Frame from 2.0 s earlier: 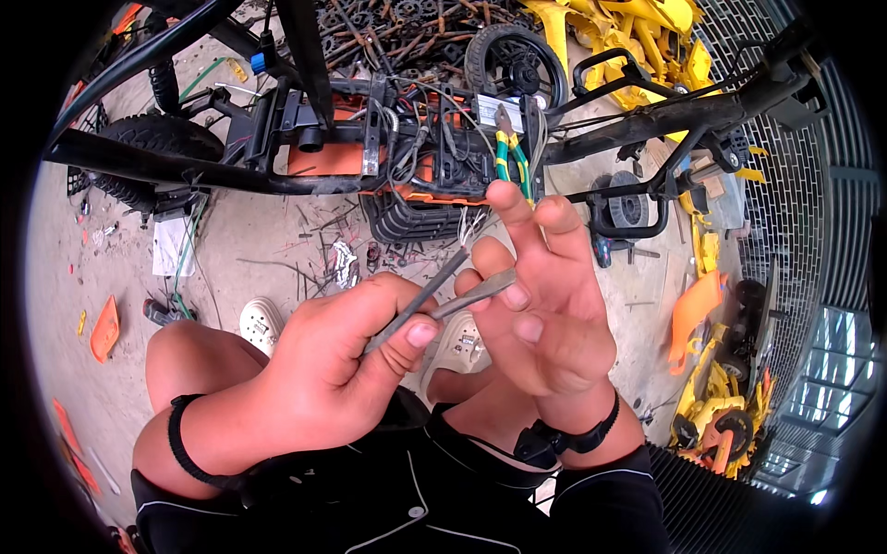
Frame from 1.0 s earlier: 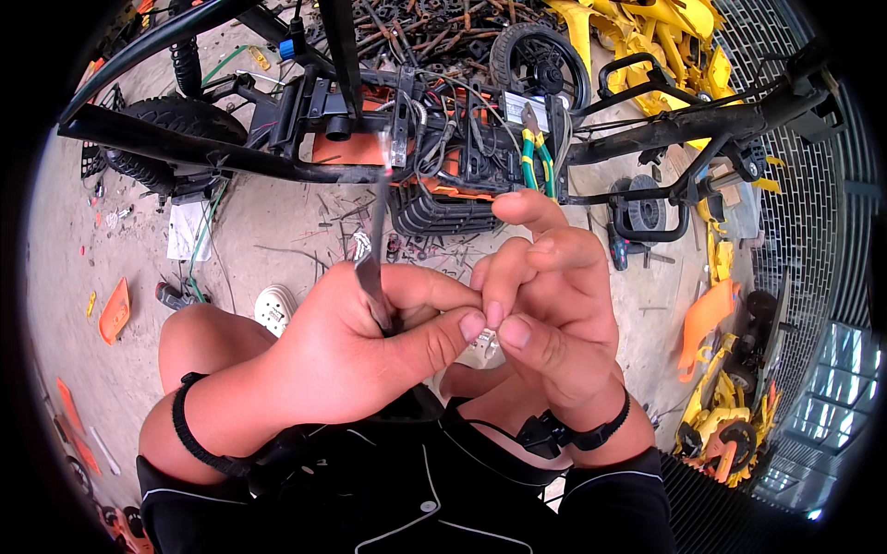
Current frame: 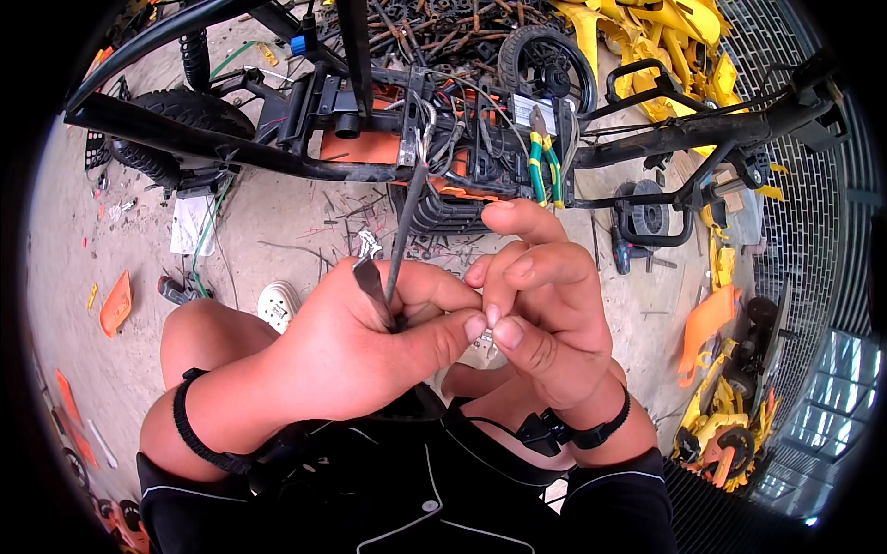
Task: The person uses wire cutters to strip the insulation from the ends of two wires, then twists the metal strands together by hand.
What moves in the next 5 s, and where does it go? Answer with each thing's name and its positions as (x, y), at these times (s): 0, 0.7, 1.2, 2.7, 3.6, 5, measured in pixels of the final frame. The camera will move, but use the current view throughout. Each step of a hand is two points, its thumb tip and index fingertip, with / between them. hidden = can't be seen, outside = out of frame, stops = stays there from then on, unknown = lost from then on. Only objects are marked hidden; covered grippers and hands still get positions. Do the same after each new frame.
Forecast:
black-handled flathead screwdriver: (378, 299) (382, 295) (376, 287) (512, 245) (534, 183) (493, 180)
length of black insulated wire: (394, 270) (400, 275) (399, 277) (342, 162) (365, 197) (389, 241)
left hand: (472, 335)/(471, 330) (476, 331)/(479, 331) (475, 329)/(481, 330) (376, 154)/(396, 168) (388, 214)/(409, 224) (416, 259)/(427, 263)

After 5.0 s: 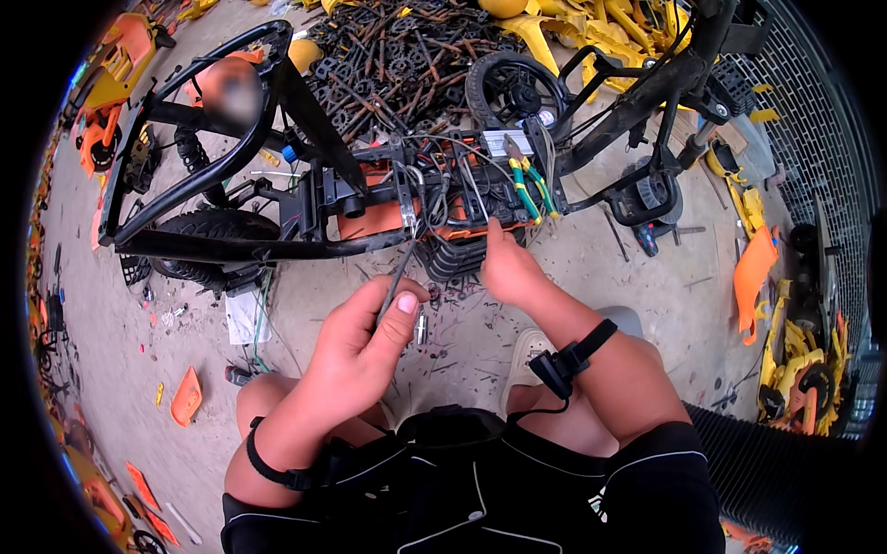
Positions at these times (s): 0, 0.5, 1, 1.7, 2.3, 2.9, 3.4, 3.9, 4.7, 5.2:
green and yellow pliers: (523, 172) (523, 172) (523, 172) (526, 170) (517, 151) (483, 293) (465, 313) (467, 315) (461, 316) (472, 300)
black-handled flathead screwdriver: (485, 215) (457, 219) (487, 213) (490, 222) stops
length of black insulated wire: (391, 291) (411, 289) (395, 294) (406, 214) (372, 209) (386, 250) (420, 259) (447, 277) (425, 283) (390, 303)
left hand: (410, 299)/(426, 299) (428, 298)/(441, 301) (415, 305)/(425, 307) (400, 237)/(418, 234) (360, 228)/(384, 205) (372, 258)/(399, 253) (409, 265)/(432, 264) (440, 280)/(442, 291) (420, 287)/(426, 296) (388, 310)/(389, 313)
right hand: (492, 263)/(499, 224) (438, 265)/(457, 219) (495, 257)/(503, 216) (527, 195)/(547, 184) (512, 170)/(503, 172) (479, 361)/(445, 318) (482, 375)/(456, 320) (491, 376)/(464, 321) (468, 373)/(448, 324) (462, 347)/(455, 320)

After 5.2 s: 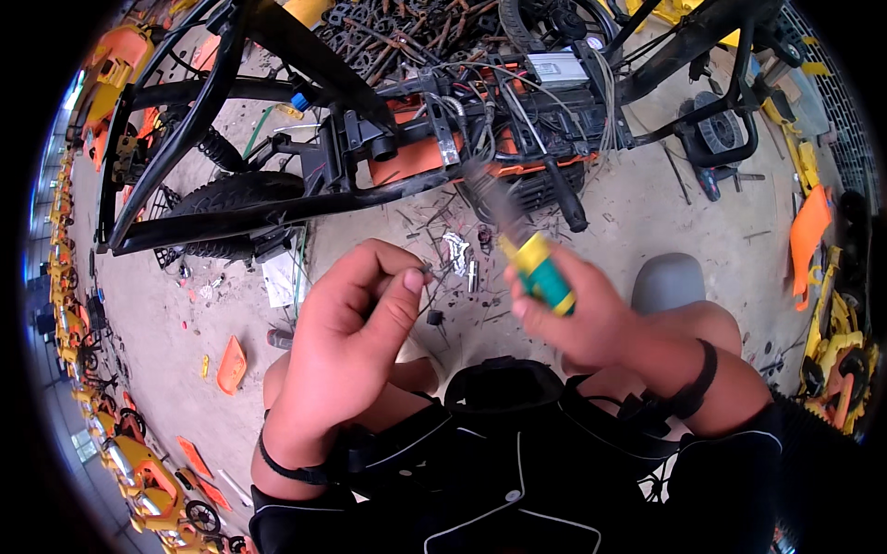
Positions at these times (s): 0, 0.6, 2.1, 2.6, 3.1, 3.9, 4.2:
green and yellow pliers: (529, 255) (488, 279) (570, 199) (642, 181) (640, 193) (521, 293) (522, 294)
length of black insulated wire: (424, 270) (400, 266) (350, 319) (298, 215) (353, 258) (468, 231) (431, 219)
left hand: (421, 280)/(424, 283) (390, 272)/(410, 262) (342, 344)/(356, 310) (310, 225)/(308, 209) (364, 249)/(376, 234) (459, 249)/(508, 273) (423, 228)/(472, 226)
right hand: (518, 316)/(509, 280) (516, 347)/(481, 303) (584, 252)/(544, 184) (644, 211)/(623, 158) (641, 227)/(614, 179) (551, 389)/(477, 326) (552, 385)/(472, 317)

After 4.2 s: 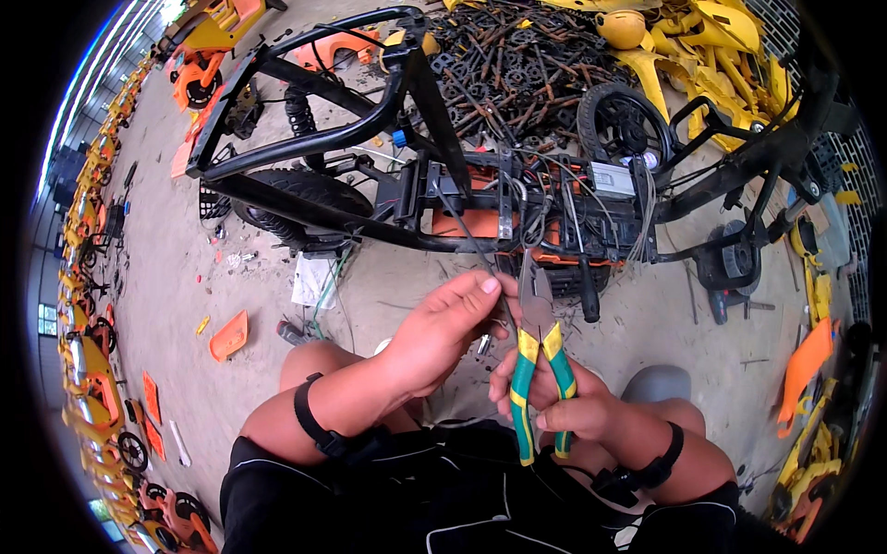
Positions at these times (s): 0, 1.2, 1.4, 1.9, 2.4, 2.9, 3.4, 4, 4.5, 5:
green and yellow pliers: (539, 349) (538, 328) (546, 321) (542, 330) (533, 315) (510, 317) (494, 311) (495, 328) (503, 353) (557, 351)
length of black insulated wire: (492, 274) (471, 252) (465, 252) (411, 357) (382, 385) (351, 378) (349, 363) (464, 285) (486, 291) (542, 310)
left hand: (485, 278)/(518, 289) (465, 262)/(482, 249) (463, 263)/(477, 237) (503, 403)/(549, 362) (500, 424)/(523, 395) (456, 421)/(491, 393) (460, 408)/(500, 383) (453, 297)/(466, 281) (481, 300)/(477, 302) (536, 321)/(529, 323)
right hand: (543, 424)/(497, 356) (534, 387)/(510, 335) (541, 380)/(521, 325) (538, 390)/(525, 342) (530, 360)/(517, 321) (506, 358)/(496, 321) (486, 363)/(482, 315) (485, 380)/(478, 344) (506, 418)/(490, 374) (563, 411)/(550, 357)

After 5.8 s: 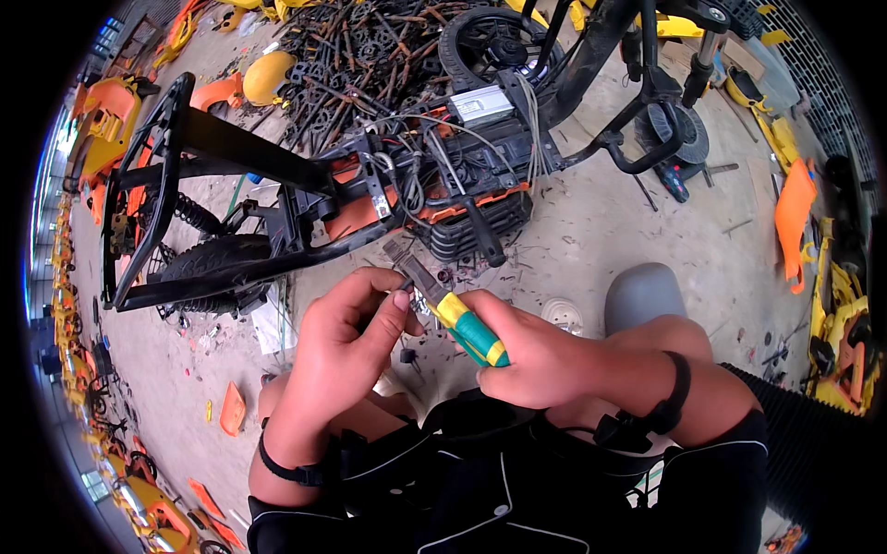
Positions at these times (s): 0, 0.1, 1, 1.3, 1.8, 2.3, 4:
green and yellow pliers: (452, 310) (444, 317) (358, 347) (355, 332) (367, 342) (382, 337) (441, 347)
length of black insulated wire: (405, 285) (393, 292) (305, 332) (306, 321) (318, 318) (336, 317) (380, 326)
left hand: (404, 299)/(406, 296) (391, 304)/(394, 300) (305, 345)/(305, 338) (304, 334)/(303, 325) (315, 327)/(317, 325) (333, 326)/(336, 323) (376, 344)/(377, 336)
right hand: (485, 372)/(456, 303) (473, 379)/(443, 314) (376, 397)/(373, 357) (378, 382)/(372, 342) (393, 397)/(375, 362) (413, 393)/(387, 344) (441, 372)/(422, 351)

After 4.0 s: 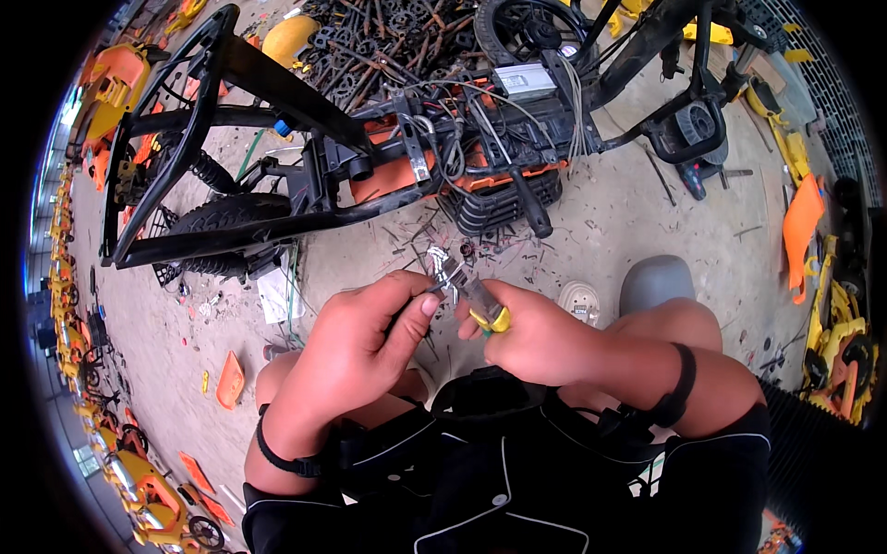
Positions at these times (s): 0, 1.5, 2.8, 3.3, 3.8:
length of black insulated wire: (434, 288) (452, 308) (458, 298) (452, 301) (453, 306)
left hand: (430, 307)/(427, 299) (461, 320)/(446, 324) (455, 312)/(454, 313) (452, 318)/(446, 316) (452, 324)/(445, 322)
right hand: (487, 342)/(466, 319) (476, 352)/(468, 308) (477, 333)/(471, 302) (465, 343)/(458, 313) (463, 345)/(458, 322)

